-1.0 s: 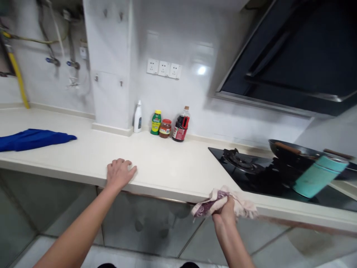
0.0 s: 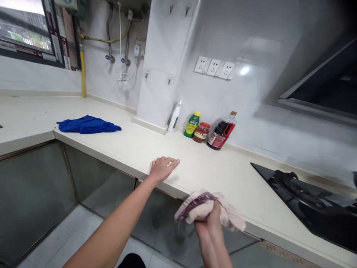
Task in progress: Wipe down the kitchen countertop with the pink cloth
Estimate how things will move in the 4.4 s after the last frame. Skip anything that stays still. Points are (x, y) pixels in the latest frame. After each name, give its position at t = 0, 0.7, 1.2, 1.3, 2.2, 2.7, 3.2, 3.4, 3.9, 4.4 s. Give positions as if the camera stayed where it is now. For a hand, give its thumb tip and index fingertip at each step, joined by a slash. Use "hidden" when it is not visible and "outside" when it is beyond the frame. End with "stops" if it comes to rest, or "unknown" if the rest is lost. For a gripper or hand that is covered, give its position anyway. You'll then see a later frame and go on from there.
pink cloth with purple trim: (208, 208) (160, 194) (179, 228) (169, 226) (125, 186) (159, 200) (183, 225) (194, 236) (180, 216) (174, 182)
left hand: (178, 161)/(176, 163) (180, 168)/(176, 168) (173, 217)/(168, 206) (172, 229)/(165, 212) (118, 170)/(122, 168) (156, 187)/(156, 184) unknown
right hand: (214, 200)/(206, 198) (154, 192)/(156, 187) (174, 233)/(175, 217) (166, 236)/(167, 216) (221, 201)/(217, 191) (221, 199)/(217, 190) (226, 197)/(220, 190) stops

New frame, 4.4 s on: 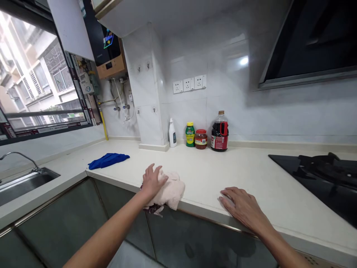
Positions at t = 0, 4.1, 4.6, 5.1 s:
pink cloth with purple trim: (166, 192) (187, 162) (200, 193) (158, 162)
left hand: (168, 179)/(163, 171) (197, 158)/(191, 156) (206, 193)/(208, 185) (165, 157)/(158, 157)

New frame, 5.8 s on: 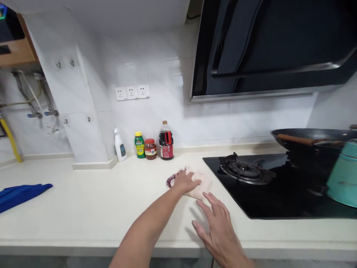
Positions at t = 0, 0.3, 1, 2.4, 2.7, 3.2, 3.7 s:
pink cloth with purple trim: (191, 183) (189, 214) (147, 183) (108, 239) (159, 242) (190, 237) (158, 195)
left hand: (200, 181)/(192, 174) (206, 217)/(202, 200) (155, 178)/(151, 174) (99, 206)/(102, 205) (101, 209)/(103, 206) (103, 212)/(103, 207) unknown
right hand: (195, 220)/(197, 204) (206, 218)/(206, 202) (200, 218)/(201, 204) outside/(106, 240) (167, 262)/(164, 237) (180, 251)/(181, 222) (149, 193)/(148, 184)

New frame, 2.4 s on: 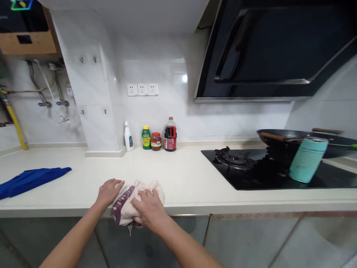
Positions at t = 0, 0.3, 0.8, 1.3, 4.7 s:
pink cloth with purple trim: (136, 203) (174, 204) (197, 200) (168, 176) (278, 196)
right hand: (134, 222)/(134, 203) (181, 216)/(178, 201) (190, 209)/(189, 192) (160, 175)/(158, 169) (276, 193)/(275, 187)

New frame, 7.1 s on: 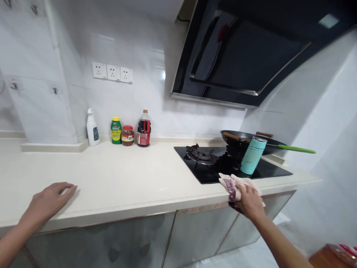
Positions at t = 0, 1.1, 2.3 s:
pink cloth with purple trim: hidden (112, 210) (95, 217)
left hand: (74, 188)/(71, 189) (70, 189)/(72, 191) (67, 202)/(69, 188)

